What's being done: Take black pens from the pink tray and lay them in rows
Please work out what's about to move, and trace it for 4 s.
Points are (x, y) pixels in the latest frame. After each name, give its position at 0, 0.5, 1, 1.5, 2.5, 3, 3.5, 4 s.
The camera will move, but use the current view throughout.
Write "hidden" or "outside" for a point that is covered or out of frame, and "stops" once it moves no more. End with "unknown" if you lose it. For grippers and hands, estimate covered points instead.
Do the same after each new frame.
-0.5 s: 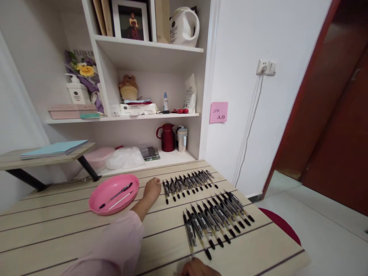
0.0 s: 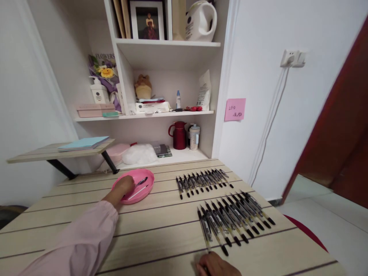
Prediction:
black pen: (147, 191) (162, 195) (183, 240) (181, 246) (176, 240) (168, 250) (163, 240) (159, 231)
black and clear pen cap: (156, 180) (171, 180) (193, 233) (192, 240) (187, 225) (190, 219) (187, 189) (172, 183)

